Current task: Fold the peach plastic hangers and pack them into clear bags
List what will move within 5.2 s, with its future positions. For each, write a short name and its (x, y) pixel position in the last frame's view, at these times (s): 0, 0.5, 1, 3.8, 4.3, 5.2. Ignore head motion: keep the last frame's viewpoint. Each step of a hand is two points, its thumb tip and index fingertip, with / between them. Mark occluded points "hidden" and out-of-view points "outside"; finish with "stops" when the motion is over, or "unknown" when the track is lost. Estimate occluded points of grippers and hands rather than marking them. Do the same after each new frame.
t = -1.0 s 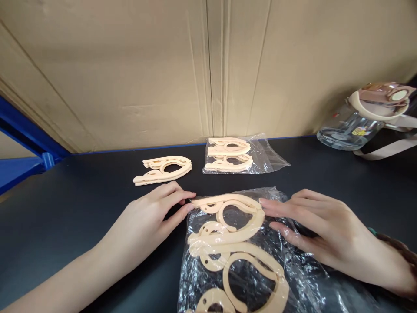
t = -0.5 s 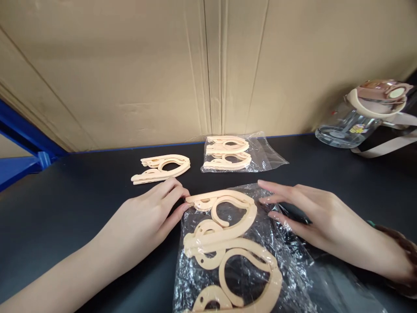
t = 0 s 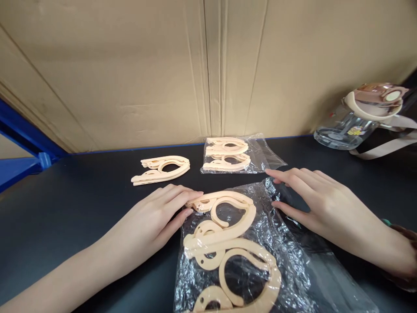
clear plastic bag of hangers: (246, 251) (247, 249) (247, 251) (257, 251) stops
folded peach plastic hanger: (162, 169) (162, 169) (162, 169) hidden (279, 267) (241, 276)
left hand: (192, 208)/(204, 199) (200, 227)/(206, 191) (203, 236)/(208, 194) outside/(212, 207) outside/(212, 206) outside/(213, 208)
right hand: (276, 198)/(267, 173) (273, 220)/(275, 223) (268, 240)/(241, 220) unknown

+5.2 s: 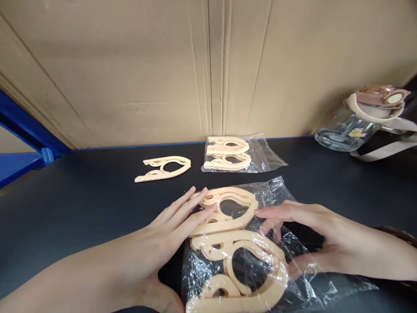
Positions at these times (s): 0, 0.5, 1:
left hand: outside/(213, 206) outside/(211, 204) (182, 239)/(186, 164)
right hand: (285, 276)/(247, 217) (282, 272)/(249, 211) (282, 269)/(251, 206)

